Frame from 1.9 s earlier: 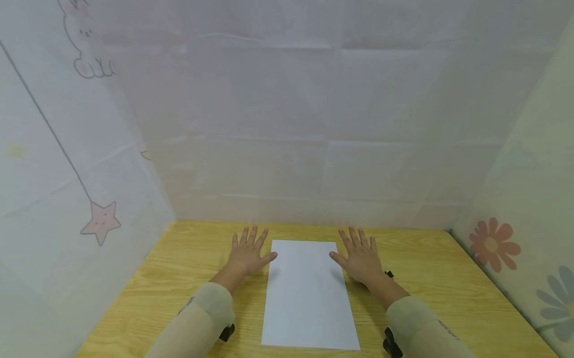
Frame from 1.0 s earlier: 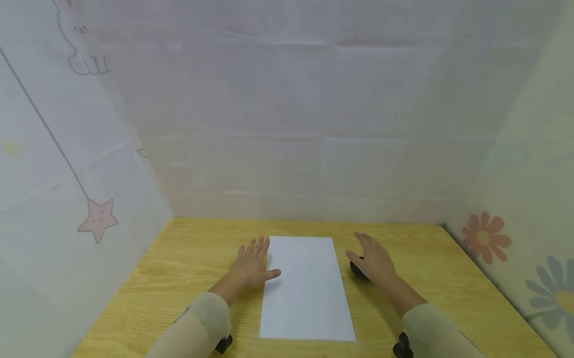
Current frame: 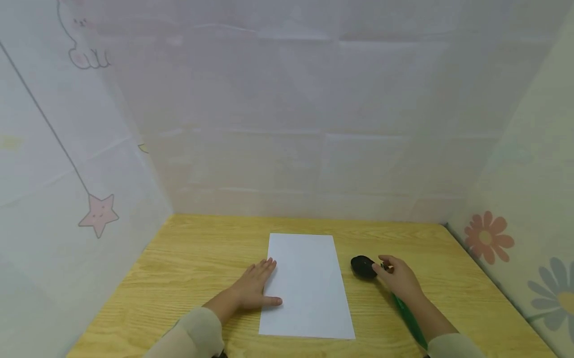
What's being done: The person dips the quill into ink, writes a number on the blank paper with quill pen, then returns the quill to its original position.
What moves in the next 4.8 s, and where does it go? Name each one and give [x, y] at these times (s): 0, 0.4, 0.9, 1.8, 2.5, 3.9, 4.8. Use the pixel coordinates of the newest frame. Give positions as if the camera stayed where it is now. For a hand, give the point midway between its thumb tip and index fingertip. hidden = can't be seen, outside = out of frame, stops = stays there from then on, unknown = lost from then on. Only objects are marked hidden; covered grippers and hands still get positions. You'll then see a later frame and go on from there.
green feather quill pen: [403, 307] [404, 307] [404, 308] [403, 306] [391, 296] [381, 287] [400, 252]
right hand: [382, 263] [387, 268] [391, 274] [393, 275] [389, 265] [391, 254] [385, 253]

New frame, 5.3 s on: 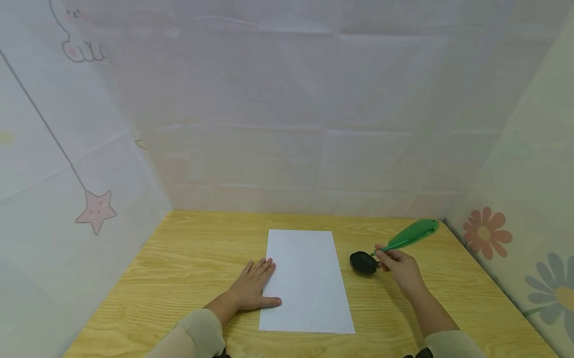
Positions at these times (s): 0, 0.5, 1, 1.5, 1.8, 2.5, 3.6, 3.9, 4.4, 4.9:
green feather quill pen: [403, 240] [400, 233] [403, 238] [412, 250] [413, 251] [417, 256] [416, 254] [416, 255] stops

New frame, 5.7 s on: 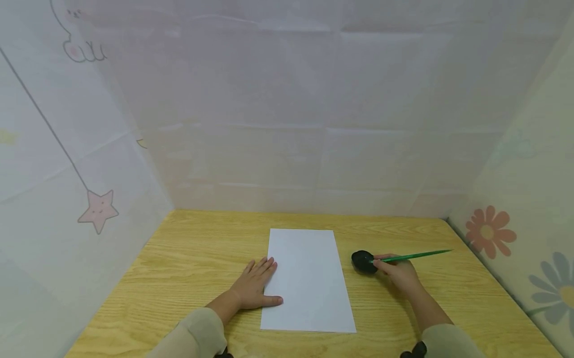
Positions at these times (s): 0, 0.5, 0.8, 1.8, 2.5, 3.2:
green feather quill pen: [407, 257] [401, 255] [400, 255] [399, 253] [373, 242] [354, 239]
right hand: [380, 262] [377, 263] [376, 265] [371, 257] [349, 247] [333, 244]

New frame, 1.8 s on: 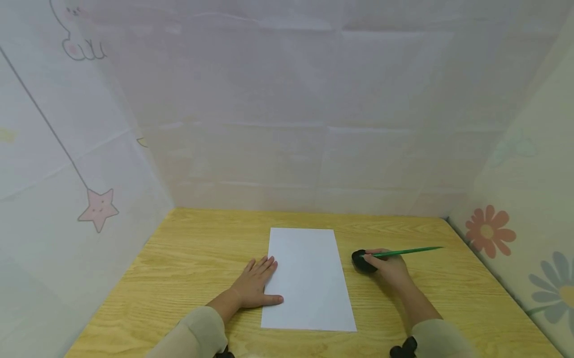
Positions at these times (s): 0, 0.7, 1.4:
green feather quill pen: [399, 253] [373, 241] [354, 238]
right hand: [371, 256] [349, 247] [333, 243]

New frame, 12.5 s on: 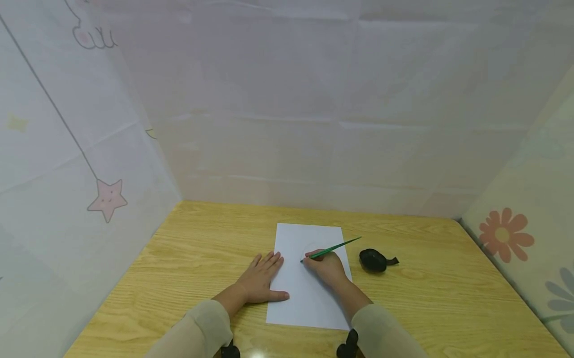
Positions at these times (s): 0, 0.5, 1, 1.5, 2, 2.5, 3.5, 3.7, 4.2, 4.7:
green feather quill pen: [330, 250] [330, 251] [330, 252] [330, 253] [330, 254] [331, 257] [333, 259] [334, 260] stops
right hand: [310, 261] [310, 263] [310, 265] [310, 266] [310, 269] [311, 271] [313, 277] [314, 278] [315, 280] [317, 282]

